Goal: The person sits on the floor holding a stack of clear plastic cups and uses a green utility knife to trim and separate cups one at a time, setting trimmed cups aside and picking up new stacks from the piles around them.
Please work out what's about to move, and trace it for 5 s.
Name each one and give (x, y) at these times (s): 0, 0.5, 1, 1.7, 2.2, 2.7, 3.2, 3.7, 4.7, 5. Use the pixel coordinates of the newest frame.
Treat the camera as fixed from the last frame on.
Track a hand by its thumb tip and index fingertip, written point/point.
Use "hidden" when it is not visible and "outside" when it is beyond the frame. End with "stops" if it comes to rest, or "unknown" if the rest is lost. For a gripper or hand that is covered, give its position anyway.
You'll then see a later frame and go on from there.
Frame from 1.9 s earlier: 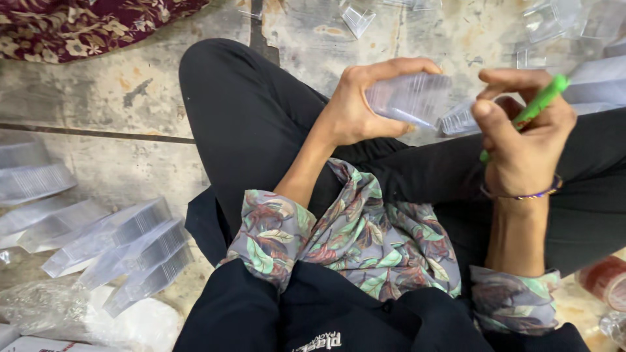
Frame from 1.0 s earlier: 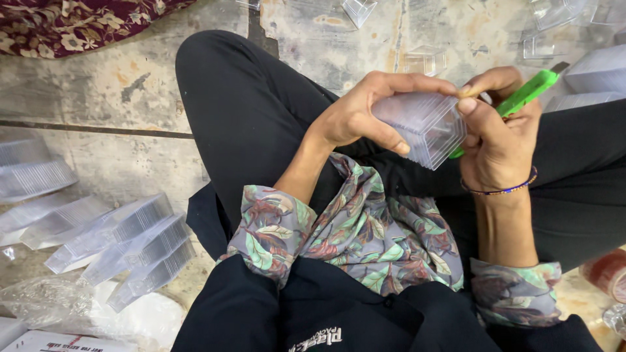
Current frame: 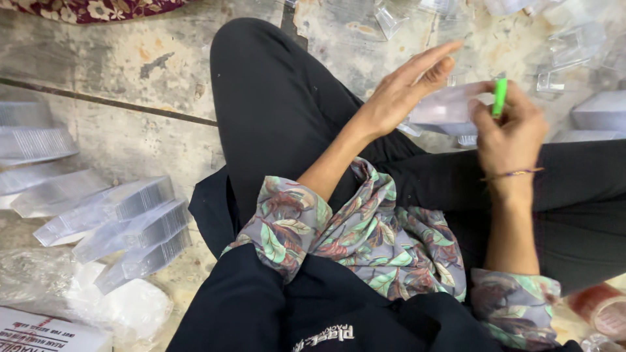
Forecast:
green utility knife: (500, 96) (500, 48) outside (512, 42) (518, 32) (485, 50) outside outside (503, 11) (497, 36)
tall stack of clear plastic cups: (445, 110) (423, 127) stops
short stack of clear plastic cups: hidden (527, 33) outside (450, 48) (453, 46) (444, 69) (435, 54) (419, 48) (399, 48) (411, 54)
few nested clear plastic cups: hidden hidden hidden hidden hidden hidden outside outside outside (474, 47)
left hand: (459, 69)/(470, 29) (452, 84)/(432, 100) (430, 49)/(421, 10) (455, 64)/(461, 10) (455, 71)/(454, 17) (449, 85)/(461, 26) (444, 72)/(446, 27) (428, 68)/(426, 24) (414, 61)/(400, 20) (422, 69)/(416, 26)
right hand: (471, 99)/(473, 86) (470, 50)/(471, 31) outside (481, 40)/(468, 41) (486, 35)/(470, 38) (458, 53)/(443, 59) outside outside (456, 9)/outside (470, 28)/(466, 27)

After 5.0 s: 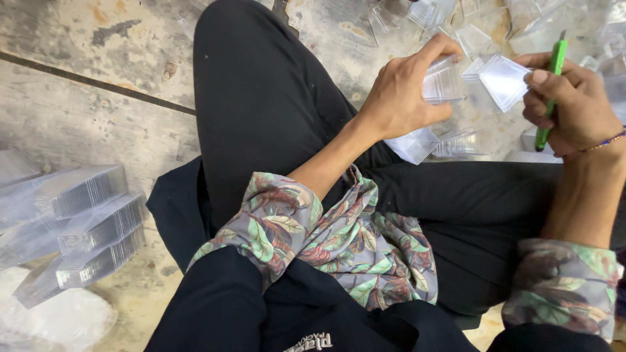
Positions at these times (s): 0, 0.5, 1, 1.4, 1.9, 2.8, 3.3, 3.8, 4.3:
green utility knife: (554, 78) (553, 99) (545, 104) (543, 106) (518, 130) (564, 144) (554, 150) (542, 143) (513, 143)
short stack of clear plastic cups: (442, 81) (459, 99) (469, 119) (475, 123) (470, 134) (483, 136) (484, 146) (491, 144) (486, 143)
few nested clear plastic cups: (501, 80) (507, 100) (491, 119) hidden hidden hidden hidden hidden hidden
left hand: (451, 103)/(458, 47) (460, 125)/(485, 73) (459, 140)/(494, 95) (460, 142)/(494, 96) (488, 99)/(499, 62) (507, 143)/(520, 116) (500, 159)/(516, 128) (507, 145)/(519, 128) (499, 135)/(512, 128)
right hand: (522, 61)/(510, 59) (539, 81)/(511, 91) (525, 100)/(502, 87) (523, 103)/(504, 74) (492, 139)/(481, 124) (553, 129)/(523, 123) (518, 162)/(530, 120) (552, 141)/(539, 128) (522, 143)/(530, 154)

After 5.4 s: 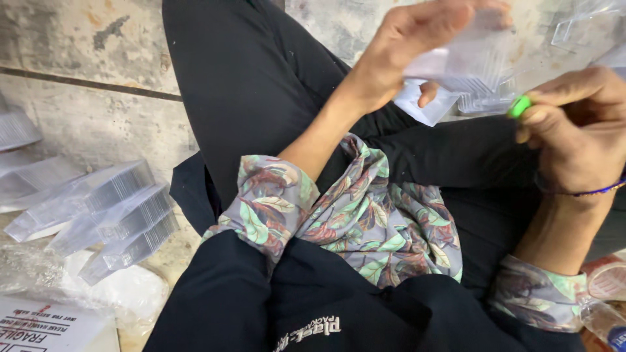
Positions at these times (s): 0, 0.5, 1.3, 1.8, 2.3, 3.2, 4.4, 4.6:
green utility knife: (519, 108) (515, 72) (513, 81) (509, 79) (497, 83) (530, 66) (506, 100) (504, 110)
short stack of clear plastic cups: (460, 54) (458, 73) (452, 42) (457, 41) (449, 42) (478, 67) (463, 66) (461, 72)
left hand: (453, 25)/(492, 23) (445, 28)/(490, 36) (458, 29)/(480, 4) (466, 47)/(485, 7) (467, 45)/outside (487, 107)/(509, 27) (478, 104)/(490, 26) (474, 98)/(479, 30)
right hand: (528, 98)/(541, 102) (522, 70)/(536, 83) (528, 67)/(529, 83) (521, 65)/(524, 83) (507, 69)/(506, 89) (545, 50)/(549, 69) (516, 95)/(515, 104) (506, 110)/(505, 119)

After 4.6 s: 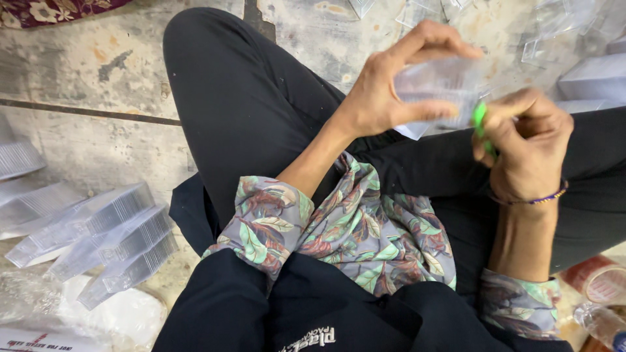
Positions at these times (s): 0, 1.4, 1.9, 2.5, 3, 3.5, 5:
green utility knife: (480, 120) (532, 89) (534, 127) (592, 147) (529, 203) (539, 236) (520, 233)
tall stack of clear plastic cups: (414, 129) (410, 120) (471, 150) (463, 221) (461, 195) (521, 232) (493, 237)
short stack of clear plastic cups: (438, 88) (418, 113) hidden hidden hidden hidden hidden
left hand: (451, 111)/(451, 52) (394, 152)/(424, 80) (438, 172)/(457, 101) (411, 209)/(466, 123) (433, 179)/(431, 92) (463, 234)/(478, 153) (460, 232)/(461, 166)
right hand: (482, 120)/(483, 128) (492, 81)/(487, 75) (502, 134)/(497, 109) (560, 140)/(537, 120) (482, 203)/(492, 175) (471, 237)/(536, 197) (473, 240)/(508, 215)

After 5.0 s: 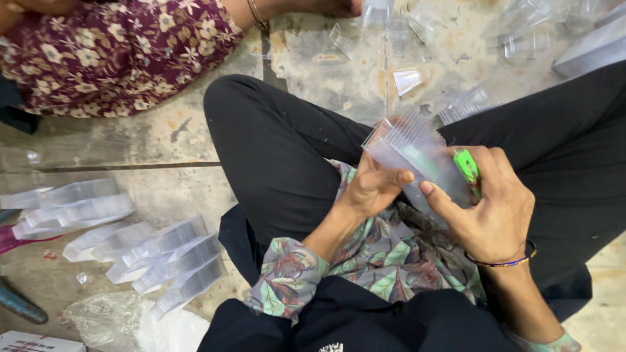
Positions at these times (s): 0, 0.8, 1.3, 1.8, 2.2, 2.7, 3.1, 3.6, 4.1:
green utility knife: (467, 166) (476, 174) (468, 172) (458, 185) (416, 195) (456, 147) (450, 136) (389, 129) (367, 121)
tall stack of clear plastic cups: (419, 162) (418, 154) (410, 152) (359, 119) (354, 119) (405, 149) (378, 119) (319, 90) (296, 89)
clear plastic cup: hidden hidden hidden hidden hidden hidden (377, 173) (332, 138) (350, 131)
clear plastic cup: hidden hidden hidden (411, 177) (387, 205) (387, 200) (388, 196) (388, 191) (388, 191)
left hand: (411, 178)/(408, 124) (419, 180)/(408, 121) (415, 173)/(397, 120) (363, 135)/(352, 93) (348, 134)/(364, 108) (407, 148)/(399, 111) (380, 170)/(361, 74) (341, 117)/(303, 58) (319, 100)/(276, 64)
right hand: (423, 183)/(451, 153) (432, 188)/(452, 159) (429, 188)/(444, 159) (426, 200)/(431, 176) (401, 215)/(410, 193) (415, 169)/(439, 123) (391, 151)/(422, 104) (361, 148)/(372, 119) (352, 147)/(365, 110)

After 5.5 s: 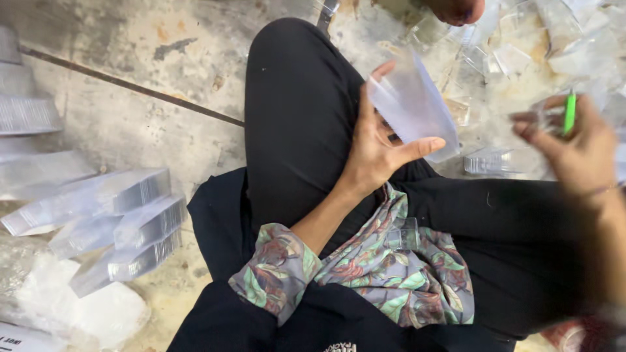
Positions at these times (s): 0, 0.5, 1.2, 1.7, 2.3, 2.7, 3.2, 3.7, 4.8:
green utility knife: (569, 113) (497, 196) (566, 244) (590, 300) (587, 319) (584, 313) (569, 293) (565, 289) (560, 300)
tall stack of clear plastic cups: (415, 108) (471, 142) (504, 199) (533, 258) (548, 273) (545, 264) (541, 265) (531, 256) (531, 262)
left hand: (436, 145)/(393, 67) (453, 167)/(442, 108) (481, 213)/(483, 134) (521, 293)/(525, 209) (543, 292)/(540, 225) (540, 281)/(535, 216) (538, 284)/(538, 217) (532, 266)/(524, 209) (533, 282)/(526, 225)
right hand: (514, 116)/(537, 94) (489, 186)/(475, 169) (523, 243)/(536, 221) (511, 293)/(576, 268) (525, 301)/(579, 294) (525, 295)/(582, 286) (518, 288)/(568, 273) (516, 286)/(562, 272) (507, 289)/(556, 275)

